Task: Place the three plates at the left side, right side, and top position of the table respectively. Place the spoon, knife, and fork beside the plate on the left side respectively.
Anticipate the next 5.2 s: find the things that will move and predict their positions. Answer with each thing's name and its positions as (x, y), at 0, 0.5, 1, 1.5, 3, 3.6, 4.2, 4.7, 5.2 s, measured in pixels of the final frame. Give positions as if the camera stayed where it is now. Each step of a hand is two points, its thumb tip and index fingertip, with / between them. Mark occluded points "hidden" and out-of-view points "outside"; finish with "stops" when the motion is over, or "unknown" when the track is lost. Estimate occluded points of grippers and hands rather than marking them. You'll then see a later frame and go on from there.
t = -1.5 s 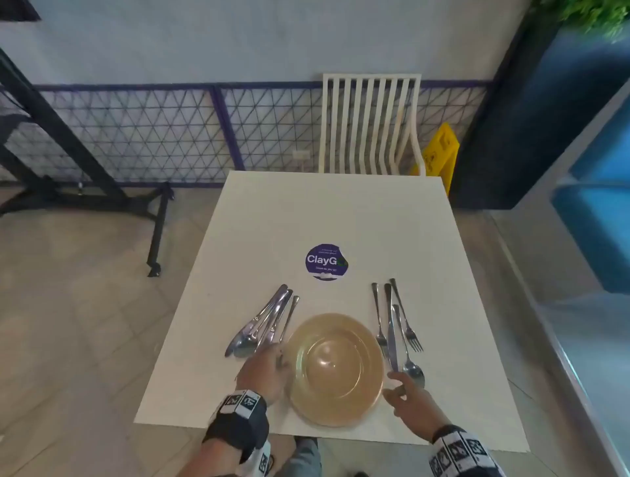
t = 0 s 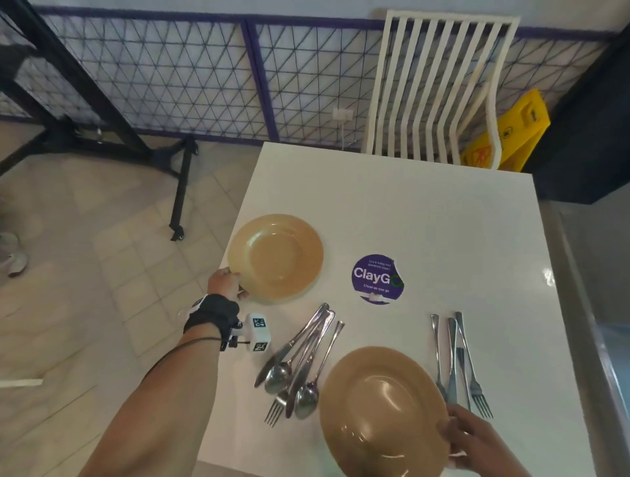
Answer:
tan plate: (385, 413) (393, 411) (405, 378) (415, 249) (394, 185) stops
tan plate: hidden hidden hidden (479, 342) (513, 306) stops
metal spoon: (318, 374) (318, 374) (318, 374) (318, 374) (318, 374) (325, 362) (351, 399) (354, 402) (385, 456)
metal table knife: (308, 364) (308, 364) (308, 364) (308, 364) (308, 364) (319, 343) (344, 387) (347, 397) (347, 397)
metal table knife: (291, 345) (291, 345) (291, 345) (291, 345) (291, 345) (306, 326) (337, 351) (326, 359) (326, 359)
left hand: (242, 278)/(245, 270) (227, 274)/(234, 280) (362, 365)/(361, 354) (377, 251)/(381, 244) (385, 352)/(386, 353) (315, 369)/(301, 341) (328, 388)/(321, 354) (291, 414)/(297, 387) (363, 456)/(393, 440)
right hand: (440, 423)/(430, 417) (451, 423)/(436, 411) (460, 404)/(449, 378) (534, 364)/(521, 352) (550, 339)/(543, 343) (522, 417)/(515, 417) (360, 417)/(370, 426) (353, 440)/(354, 453) (420, 474)/outside

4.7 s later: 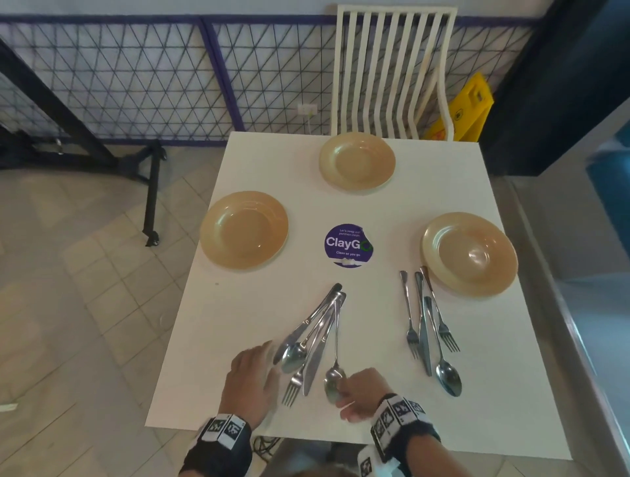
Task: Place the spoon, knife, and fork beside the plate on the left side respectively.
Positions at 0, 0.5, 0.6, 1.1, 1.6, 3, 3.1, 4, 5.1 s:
metal spoon: (337, 354) (372, 399) (365, 398) (235, 309) (236, 279) stops
metal table knife: (322, 346) (322, 346) (322, 346) (322, 346) (312, 333) (233, 337) (227, 324) (234, 304) (231, 303)
metal fork: (309, 356) (309, 356) (309, 356) (309, 356) (309, 356) (309, 356) (309, 356) (306, 353) (320, 365)
left hand: (277, 369)/(281, 345) (346, 390)/(371, 371) (334, 390)/(358, 380) (233, 317)/(249, 309) (239, 290)/(251, 283) (224, 348)/(247, 337) (220, 339)/(236, 323) (224, 316)/(239, 304) (224, 315)/(235, 294)
right hand: (338, 387)/(340, 397) (397, 396)/(393, 410) (390, 397)/(386, 410) (333, 351)/(329, 356) (323, 339)/(326, 342) (275, 348)/(273, 348) (285, 339)/(286, 328) (302, 348)/(308, 359) (315, 364)/(317, 377)

